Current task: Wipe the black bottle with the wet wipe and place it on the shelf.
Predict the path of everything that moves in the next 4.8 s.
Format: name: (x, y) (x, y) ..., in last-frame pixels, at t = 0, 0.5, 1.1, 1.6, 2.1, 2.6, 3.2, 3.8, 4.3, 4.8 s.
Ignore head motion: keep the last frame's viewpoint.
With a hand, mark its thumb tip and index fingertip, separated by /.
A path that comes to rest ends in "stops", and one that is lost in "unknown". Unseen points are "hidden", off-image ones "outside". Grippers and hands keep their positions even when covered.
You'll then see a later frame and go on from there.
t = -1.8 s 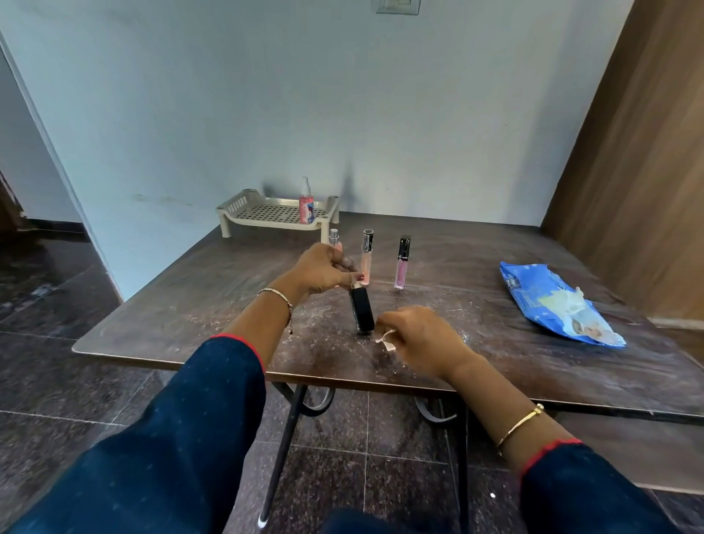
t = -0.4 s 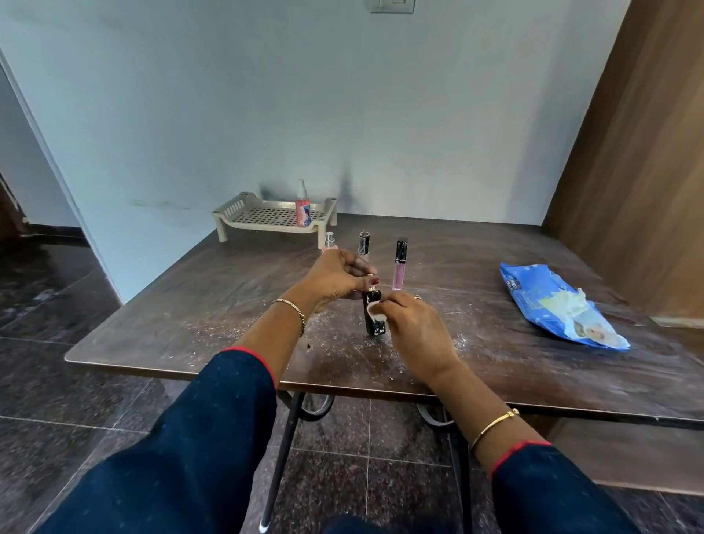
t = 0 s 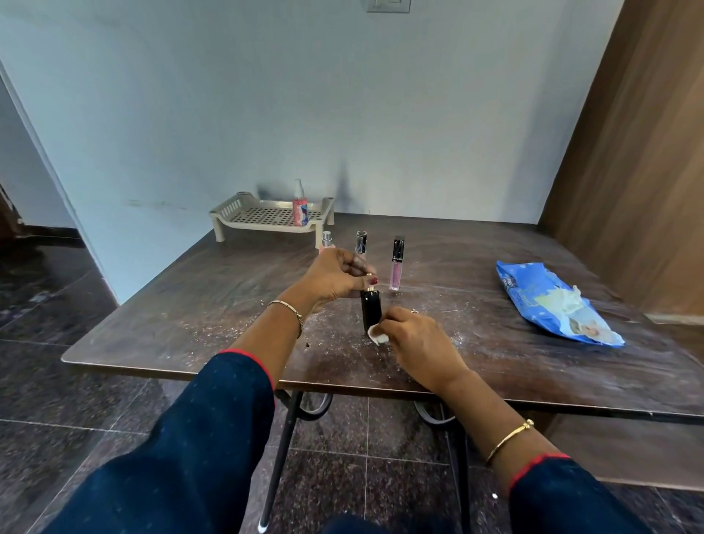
crumpled white wet wipe: (377, 335) (373, 299) (375, 314) (373, 327) (385, 303) (390, 304) (375, 324) (380, 299) (380, 333) (377, 308)
right hand: (390, 336)/(374, 330) (385, 306)/(373, 294) (392, 325)/(374, 313) (388, 336)/(374, 326) (397, 310)/(382, 299) (400, 309)/(387, 297) (388, 331)/(371, 321) (390, 303)/(374, 295) (389, 334)/(371, 325) (389, 310)/(376, 303)

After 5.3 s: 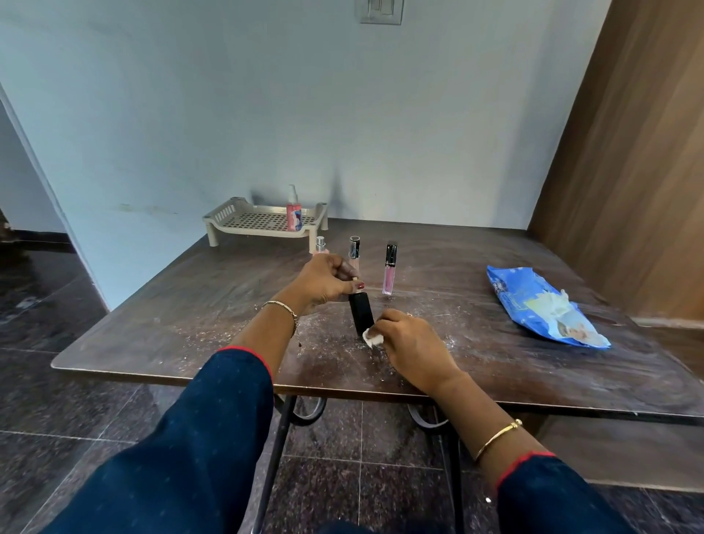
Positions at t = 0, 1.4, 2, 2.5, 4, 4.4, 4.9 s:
black bottle with gold top: (361, 313) (362, 315) (362, 317) (356, 321) (351, 318) (357, 332) (357, 328)
crumpled white wet wipe: (372, 338) (372, 347) (386, 341) (384, 304) (360, 302) (348, 315) (363, 347)
left hand: (360, 290)/(356, 281) (362, 291)/(359, 283) (362, 291)/(360, 283) (361, 293)/(365, 283) (361, 286)/(353, 282) (355, 293)/(348, 286) (357, 295)/(345, 291)
right hand: (385, 336)/(368, 328) (383, 343)/(367, 338) (397, 338)/(382, 334) (390, 313)/(385, 298) (371, 304)/(360, 295) (362, 318)/(352, 310) (379, 351)/(365, 343)

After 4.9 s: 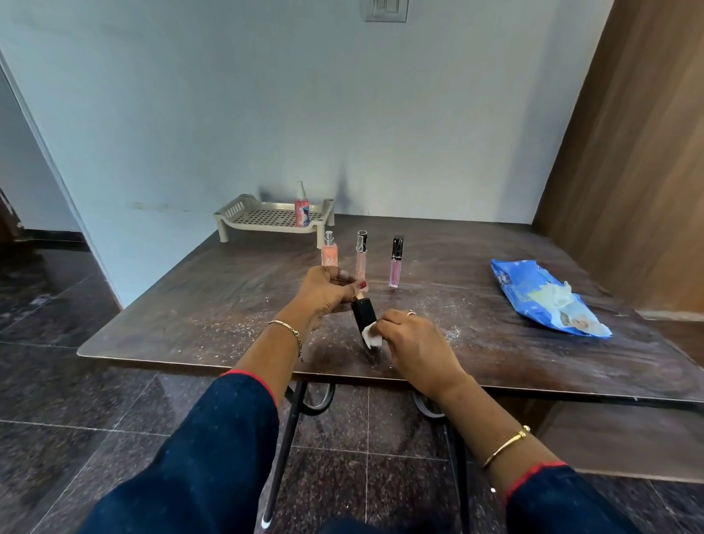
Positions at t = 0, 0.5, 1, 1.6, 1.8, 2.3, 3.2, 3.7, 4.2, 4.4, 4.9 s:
crumpled white wet wipe: (372, 336) (366, 306) (371, 324) (380, 347) (393, 342) (378, 336) (381, 354) (408, 318) (374, 300) (356, 301) (356, 322)
left hand: (365, 287)/(353, 284) (375, 288)/(369, 284) (369, 288)/(365, 283) (370, 287)/(364, 284) (364, 287)/(357, 282) (367, 288)/(365, 284) (369, 289)/(365, 284) (366, 291)/(373, 278) (367, 292)/(367, 282) (362, 290)/(360, 282) (356, 289)/(351, 282)
right hand: (387, 340)/(374, 333) (383, 313)/(368, 304) (389, 329)/(373, 321) (391, 349)/(378, 340) (409, 340)/(392, 335) (387, 346)/(378, 340) (396, 346)/(379, 346) (399, 315)/(406, 311) (379, 304)/(370, 293) (370, 298)/(356, 293) (373, 336)/(361, 324)

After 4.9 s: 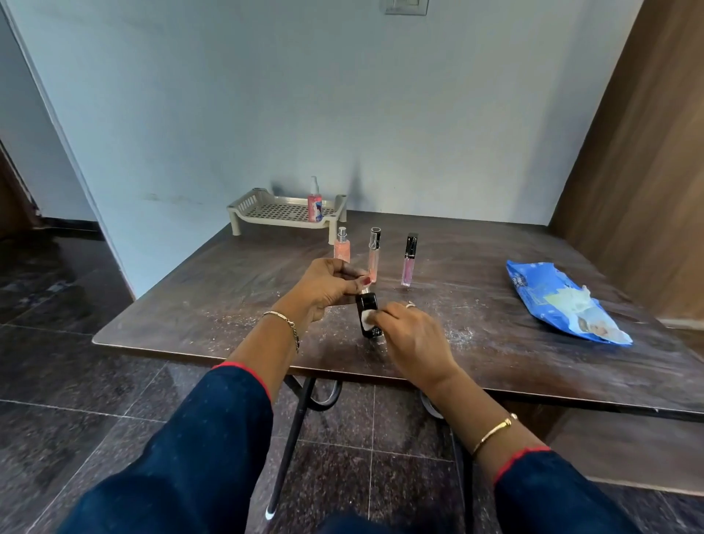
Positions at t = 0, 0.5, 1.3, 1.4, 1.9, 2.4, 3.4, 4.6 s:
crumpled white wet wipe: (367, 319) (373, 304) (384, 337) (389, 323) (373, 319) (398, 306) (365, 296) (380, 330)
right hand: (385, 334)/(373, 322) (388, 308)/(378, 302) (395, 335)/(380, 327) (398, 318)/(385, 316) (385, 321)/(371, 319) (410, 307)/(396, 304) (366, 296)/(370, 284) (385, 328)/(387, 321)

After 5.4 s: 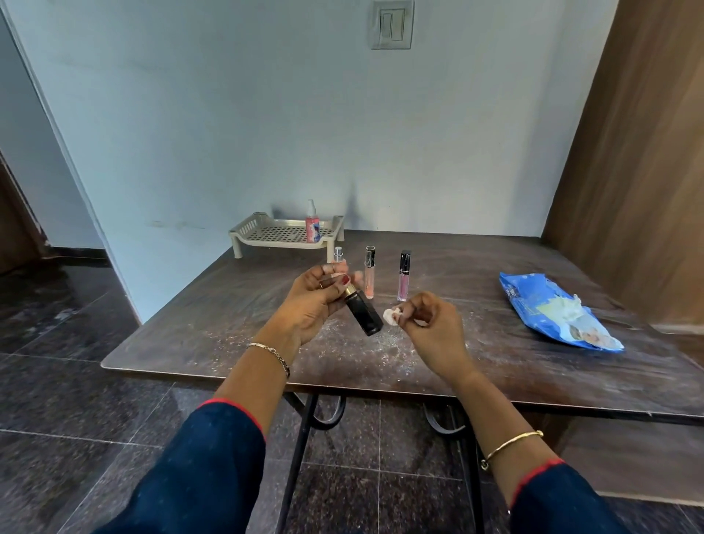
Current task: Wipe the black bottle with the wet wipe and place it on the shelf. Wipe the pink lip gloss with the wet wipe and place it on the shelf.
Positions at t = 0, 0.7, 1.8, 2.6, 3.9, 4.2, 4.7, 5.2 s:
black bottle with gold top: (363, 310) (374, 331) (428, 337) (339, 262) (289, 228) stops
crumpled white wet wipe: (392, 316) (370, 308) (475, 356) hidden hidden hidden (464, 355) (464, 355)
left hand: (349, 284)/(351, 270) (365, 291)/(365, 274) (428, 301)/(423, 287) (340, 232)/(335, 233) (292, 212)/(288, 213) (292, 202)/(280, 196) (356, 214)/(350, 207) (416, 243)/(408, 241)
right hand: (400, 322)/(404, 317) (385, 312)/(368, 303) (488, 339)/(491, 346) (328, 263)/(337, 252) (318, 211)/(314, 211) (323, 211)/(320, 208) (399, 209)/(394, 207) (455, 271)/(453, 267)

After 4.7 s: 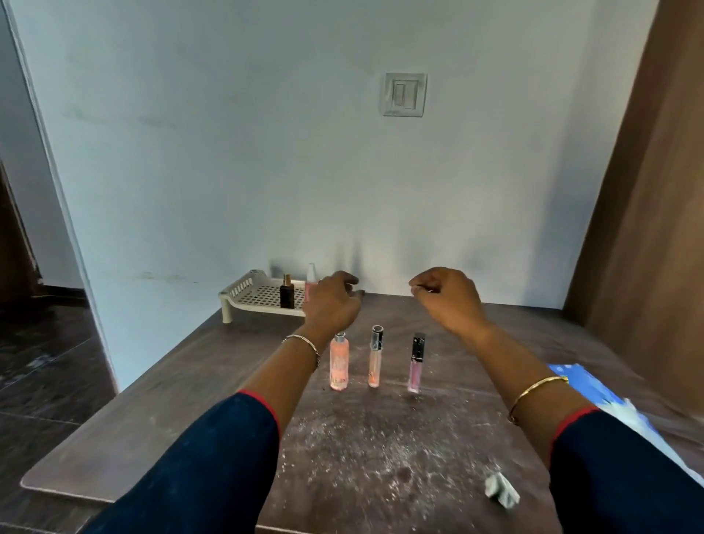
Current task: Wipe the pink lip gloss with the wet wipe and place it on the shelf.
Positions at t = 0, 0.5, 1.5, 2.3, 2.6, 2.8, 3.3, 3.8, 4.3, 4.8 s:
crumpled white wet wipe: (502, 489) (502, 489) (502, 489) (495, 497) (469, 421) (438, 396) (425, 396) (419, 422) (418, 419) (419, 413)
pink lip gloss with black cap: (416, 363) (421, 365) (426, 384) (434, 434) stops
left hand: (363, 289)/(357, 279) (433, 327)/(423, 323) (439, 345)/(424, 327) (454, 375)/(429, 379) (424, 343)/(430, 387) (424, 342)/(433, 387) (429, 352)/(426, 381) (430, 352)/(427, 380) (442, 361)/(426, 389) (438, 367)/(423, 388)
right hand: (414, 288)/(409, 285) (481, 365)/(480, 362) (494, 397)/(494, 396) (485, 494)/(494, 486) (470, 432)/(478, 424) (454, 404)/(446, 397) (438, 405)/(431, 398) (441, 437)/(430, 424) (437, 434)/(426, 419) (438, 426)/(429, 410)

